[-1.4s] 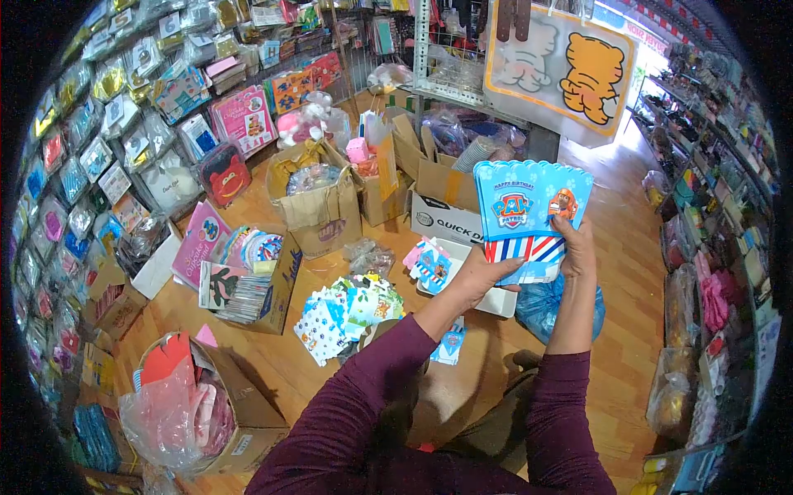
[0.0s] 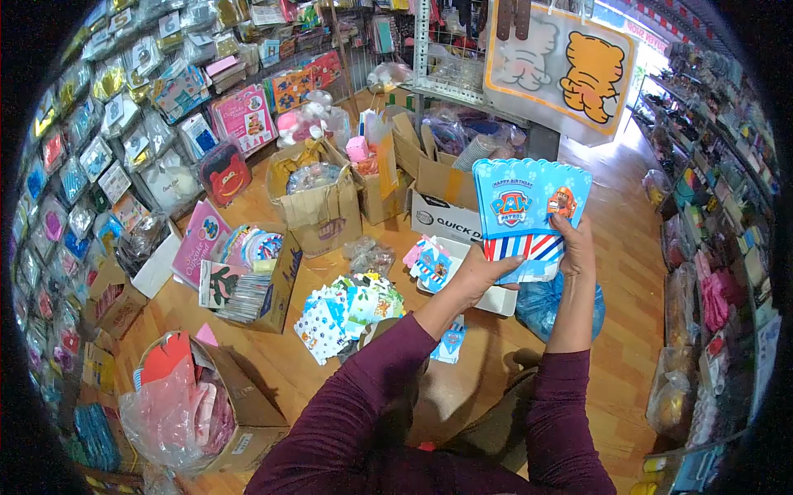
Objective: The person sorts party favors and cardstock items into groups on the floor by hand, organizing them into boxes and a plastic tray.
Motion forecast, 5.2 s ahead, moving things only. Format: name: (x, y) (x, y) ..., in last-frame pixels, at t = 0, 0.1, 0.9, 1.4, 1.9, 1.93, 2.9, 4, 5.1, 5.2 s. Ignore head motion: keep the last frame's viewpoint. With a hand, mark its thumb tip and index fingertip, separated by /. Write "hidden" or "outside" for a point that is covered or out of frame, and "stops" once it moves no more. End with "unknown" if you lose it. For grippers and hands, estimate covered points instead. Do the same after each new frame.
stack of blue Paw Patrol popcorn boxes: (529, 218) (529, 218) (529, 217) (528, 216) (520, 205) (524, 207) (511, 202) (494, 219) (518, 249) (525, 253)
left hand: (523, 258)/(519, 240) (523, 259)/(519, 240) (523, 258)/(519, 240) (520, 257)/(516, 237) (503, 246)/(497, 226) (504, 248)/(498, 228) (508, 242)/(502, 223) (481, 222)/(474, 205) (520, 253)/(515, 233) (524, 257)/(520, 239)

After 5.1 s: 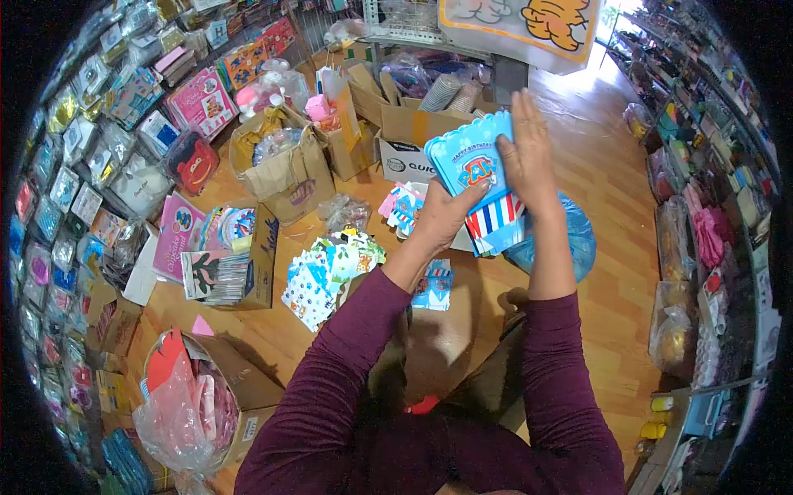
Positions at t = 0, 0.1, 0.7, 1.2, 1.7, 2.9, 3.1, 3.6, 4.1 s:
stack of blue Paw Patrol popcorn boxes: (486, 182) (496, 186) (491, 171) (494, 176) (496, 169) (484, 161) (483, 160) (500, 158) (488, 161)
left hand: (489, 186)/(481, 166) (493, 190)/(488, 172) (473, 180)/(468, 159) (477, 184)/(469, 160) (474, 188)/(466, 152) (463, 172)/(472, 161) (466, 172)/(468, 163) (465, 176)/(464, 156) (485, 188)/(482, 169)
right hand: (497, 137)/(515, 97) (521, 134)/(537, 101) (582, 142)/(546, 134) (533, 161)/(529, 136) (535, 153)/(534, 127) (520, 140)/(520, 124) (517, 139)/(520, 124) (535, 140)/(534, 123) (522, 139)/(525, 123)

